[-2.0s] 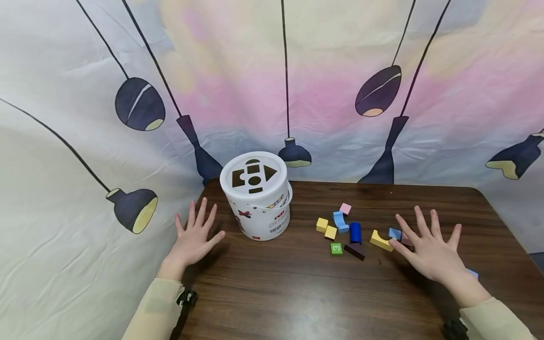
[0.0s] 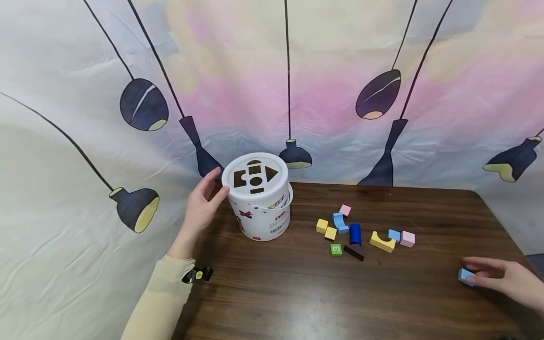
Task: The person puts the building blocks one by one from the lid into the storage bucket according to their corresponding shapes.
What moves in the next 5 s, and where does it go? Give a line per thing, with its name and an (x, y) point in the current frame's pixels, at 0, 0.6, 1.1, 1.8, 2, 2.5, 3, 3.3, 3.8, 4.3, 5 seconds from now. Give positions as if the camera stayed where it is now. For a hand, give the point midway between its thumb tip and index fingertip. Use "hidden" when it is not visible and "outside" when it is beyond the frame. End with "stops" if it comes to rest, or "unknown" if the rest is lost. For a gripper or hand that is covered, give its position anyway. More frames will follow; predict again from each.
light blue square block: (466, 277) (467, 277) (467, 276) (461, 261) (453, 249) (412, 216) (358, 198) (325, 189) (292, 181) (266, 180) (256, 187)
right hand: (460, 269) (463, 278) (462, 279) (454, 261) (446, 249) (406, 216) (353, 198) (321, 189) (286, 179) (259, 178) (247, 187)

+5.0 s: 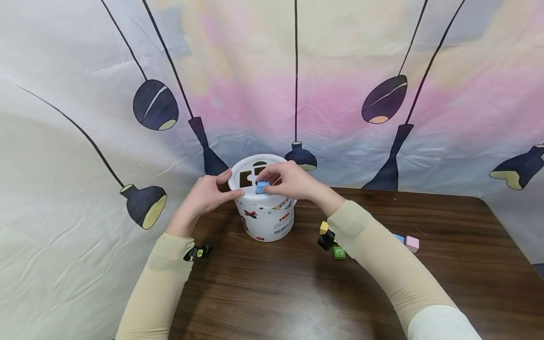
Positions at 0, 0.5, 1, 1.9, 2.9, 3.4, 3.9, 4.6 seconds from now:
right hand: (253, 187) (252, 188) (253, 188) (325, 188) (401, 221) (413, 238) (409, 243) (408, 245)

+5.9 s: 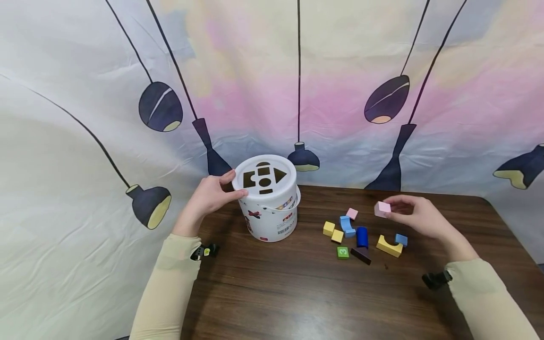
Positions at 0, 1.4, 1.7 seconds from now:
pink cube block: (382, 210) (300, 177) (287, 172)
right hand: (380, 210) (295, 178) (281, 172)

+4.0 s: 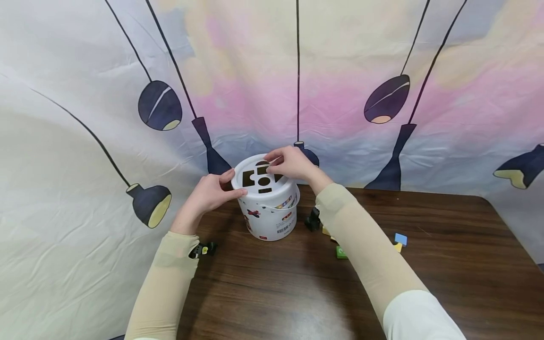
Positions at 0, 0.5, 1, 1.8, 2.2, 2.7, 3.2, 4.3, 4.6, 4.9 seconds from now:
light blue square block: (400, 239) (400, 239) (400, 239) (400, 239) (402, 239) (403, 239) (402, 238) (407, 237) (410, 237) (411, 233)
right hand: (259, 164) (281, 161) (347, 195) (402, 235) (401, 238) (399, 240) (397, 239) (402, 238) (404, 237) (405, 231)

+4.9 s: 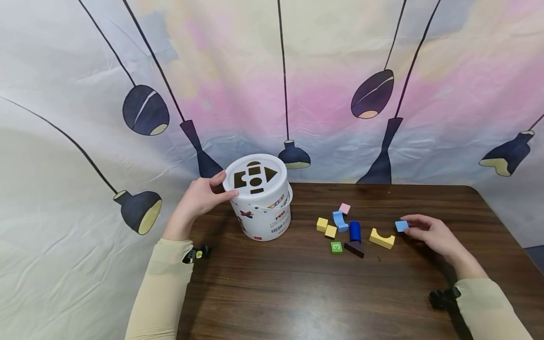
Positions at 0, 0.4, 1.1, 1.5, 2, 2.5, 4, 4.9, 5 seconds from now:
light blue square block: (401, 226) (397, 214) (358, 193) (311, 186) (270, 182) (256, 184) hidden hidden hidden
right hand: (396, 224) (392, 212) (354, 191) (305, 182) (265, 178) (247, 181) (250, 183) (319, 179) (331, 184)

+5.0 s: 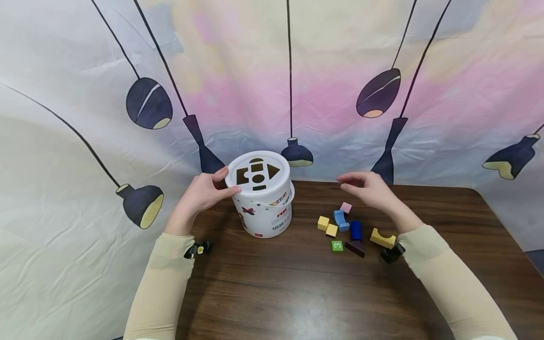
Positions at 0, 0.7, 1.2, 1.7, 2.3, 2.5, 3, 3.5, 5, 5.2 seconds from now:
yellow arch block: (382, 239) (382, 239) (382, 239) (382, 242) (382, 243) (382, 245) (382, 245) (382, 245) (369, 220) (362, 214)
right hand: (333, 183) (369, 203) (381, 231) (380, 239) (374, 241) (374, 243) (375, 243) (376, 244) (365, 220) (357, 213)

